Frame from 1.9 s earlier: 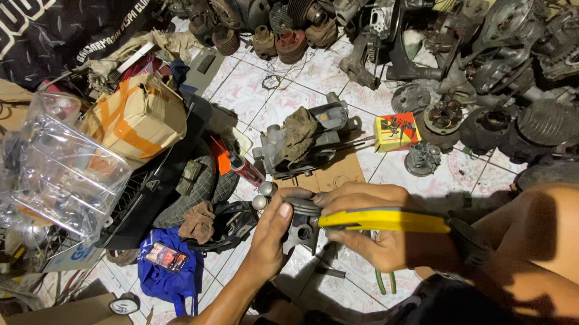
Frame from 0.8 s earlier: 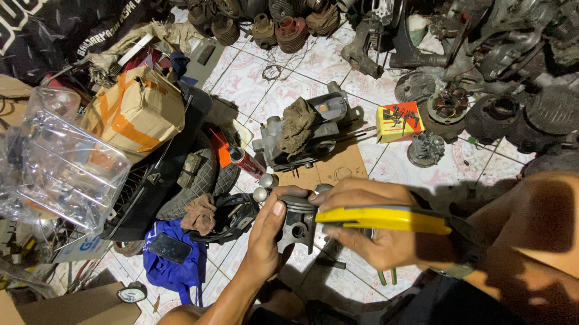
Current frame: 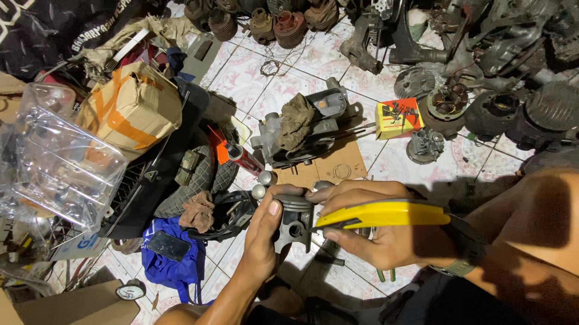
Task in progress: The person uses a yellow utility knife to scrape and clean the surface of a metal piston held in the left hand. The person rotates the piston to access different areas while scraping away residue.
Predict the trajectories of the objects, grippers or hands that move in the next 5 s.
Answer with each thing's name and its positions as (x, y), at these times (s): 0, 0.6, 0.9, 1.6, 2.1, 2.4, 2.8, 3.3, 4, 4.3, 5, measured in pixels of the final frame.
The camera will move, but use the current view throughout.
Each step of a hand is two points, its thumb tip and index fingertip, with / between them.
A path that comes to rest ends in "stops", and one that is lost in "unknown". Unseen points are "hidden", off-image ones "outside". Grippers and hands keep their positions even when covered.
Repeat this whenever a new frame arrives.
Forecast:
yellow utility knife: (383, 213) (387, 215) (383, 220) (411, 178) (403, 188) (382, 198) (385, 162) (376, 162) (369, 160) (368, 168) (351, 211)
metal piston: (293, 222) (294, 225) (294, 225) (296, 230) (295, 231) (296, 227) (300, 200) (299, 187) (296, 190) (289, 195) (279, 199)
left hand: (276, 207)/(300, 199) (277, 211)/(300, 202) (276, 212)/(300, 204) (277, 214)/(305, 207) (276, 222)/(299, 207) (279, 219)/(303, 198) (301, 227)/(288, 186) (312, 215)/(285, 187) (266, 188)/(291, 174) (273, 206)/(290, 175) (257, 187)/(279, 171)
right hand: (326, 239)/(319, 222) (329, 231)/(324, 209) (324, 234)/(320, 214) (349, 208)/(342, 192) (344, 211)/(336, 193) (329, 222)/(320, 200) (337, 180)/(332, 167) (328, 183)/(324, 168) (325, 180)/(322, 168) (319, 188)/(317, 169) (299, 218)/(295, 201)

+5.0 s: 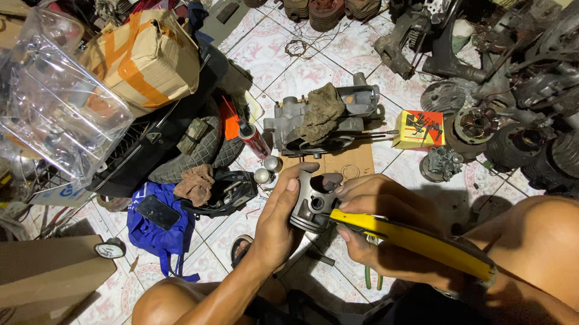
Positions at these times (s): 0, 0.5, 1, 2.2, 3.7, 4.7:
yellow utility knife: (410, 239) (395, 241) (388, 250) (386, 240) (391, 241) (389, 257)
metal piston: (315, 202) (312, 201) (310, 202) (304, 199) (301, 201) (303, 205)
left hand: (295, 185)/(318, 171) (293, 182)/(316, 172) (290, 184)/(310, 172) (283, 183)/(303, 170) (279, 184)/(300, 171) (283, 184)/(304, 173)
right hand: (343, 232)/(343, 213) (327, 234)/(335, 213) (327, 241)/(328, 219) (329, 237)/(326, 214) (329, 234)/(336, 211) (330, 247)/(336, 227)

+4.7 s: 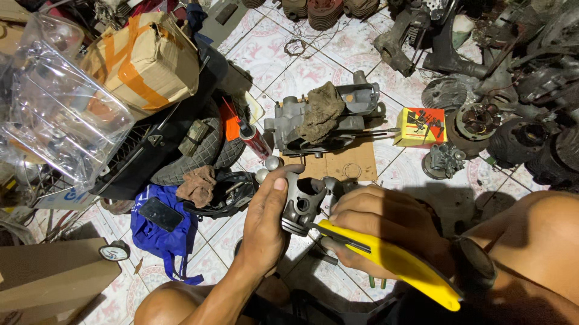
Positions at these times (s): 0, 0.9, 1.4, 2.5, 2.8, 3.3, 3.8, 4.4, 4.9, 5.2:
yellow utility knife: (389, 256) (389, 259) (386, 254) (394, 223) (393, 211) (396, 204) (391, 208) (389, 204) (390, 208) (385, 208)
metal piston: (302, 205) (302, 206) (303, 204) (305, 211) (309, 213) (312, 218) (313, 221) stops
left hand: (281, 185)/(303, 173) (282, 187)/(305, 176) (283, 185)/(308, 177) (288, 187)/(316, 198) (294, 189)/(323, 191) (299, 190)/(330, 203) (300, 189)/(328, 215) (304, 191)/(332, 217) (302, 192)/(331, 217) (303, 191)/(336, 211)
right hand: (329, 247)/(334, 227) (329, 249)/(332, 230) (330, 241)/(338, 219) (331, 227)/(329, 204) (331, 222)/(331, 207) (338, 221)/(336, 200) (332, 221)/(332, 204) (334, 221)/(336, 200) (334, 223)/(335, 203) (331, 224)/(333, 205)

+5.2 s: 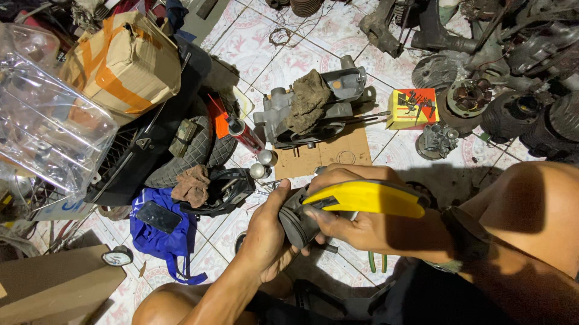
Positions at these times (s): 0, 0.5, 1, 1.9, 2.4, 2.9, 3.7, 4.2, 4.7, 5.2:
yellow utility knife: (365, 198) (362, 201) (388, 162) (377, 235) (353, 271) (368, 249) (367, 232) (368, 235) (368, 235) (379, 223)
metal piston: (299, 218) (297, 219) (301, 214) (300, 202) (290, 205) (289, 202) (288, 202) (283, 202) stops
left hand: (287, 185)/(323, 203) (287, 186)/(315, 212) (284, 202)/(319, 195) (283, 193)/(310, 176) (269, 199)/(296, 178) (268, 204)/(298, 163) (267, 179)/(296, 167) (260, 181)/(290, 165) (259, 182)/(289, 165) (258, 189)/(281, 166)
right hand: (310, 218)/(313, 198) (307, 222)/(306, 200) (326, 200)/(326, 180) (316, 240)/(314, 207) (298, 252)/(303, 231) (306, 243)/(305, 219) (302, 238)/(298, 220) (301, 240)/(300, 220) (302, 241)/(299, 219) (307, 236)/(311, 210)

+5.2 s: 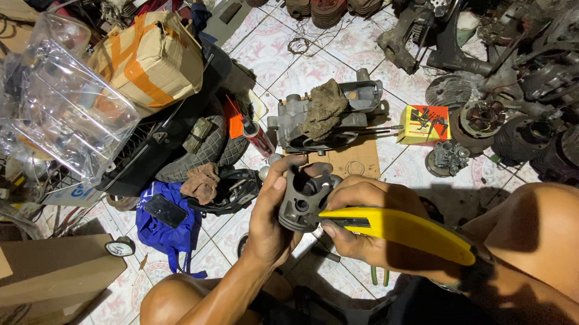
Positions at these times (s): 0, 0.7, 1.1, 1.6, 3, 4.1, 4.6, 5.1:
yellow utility knife: (398, 227) (393, 224) (386, 220) (382, 216) (369, 191) (376, 211) stops
left hand: (283, 185)/(304, 166) (273, 177)/(293, 170) (274, 175)/(299, 167) (283, 174)/(311, 173) (297, 183)/(315, 189) (290, 183)/(314, 182) stops
right hand: (327, 234)/(332, 210) (323, 232)/(324, 208) (321, 229)/(324, 206) (321, 216)/(324, 202) (319, 209)/(320, 186) (321, 215)/(319, 195) (320, 220)/(314, 200) (319, 219)/(315, 201)

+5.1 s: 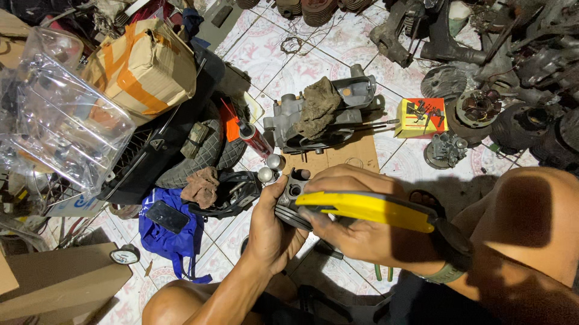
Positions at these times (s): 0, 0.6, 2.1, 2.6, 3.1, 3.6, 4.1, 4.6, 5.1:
yellow utility knife: (365, 207) (368, 214) (370, 215) (370, 212) (373, 214) (371, 196) (375, 188) (369, 191) (375, 208)
left hand: (282, 183)/(307, 180) (279, 183)/(302, 176) (267, 180)/(288, 173) (260, 181)/(282, 171) (260, 183)/(279, 173) (274, 182)/(303, 182) (280, 183)/(304, 185) (282, 186)/(302, 174) (283, 190)/(301, 169)
right hand: (308, 219)/(303, 201) (313, 219)/(306, 199) (307, 221)/(305, 203) (307, 219)/(306, 199) (308, 217)/(311, 197) (307, 210)/(312, 185) (313, 205)/(315, 180) (314, 211)/(309, 188) (313, 224)/(310, 201)

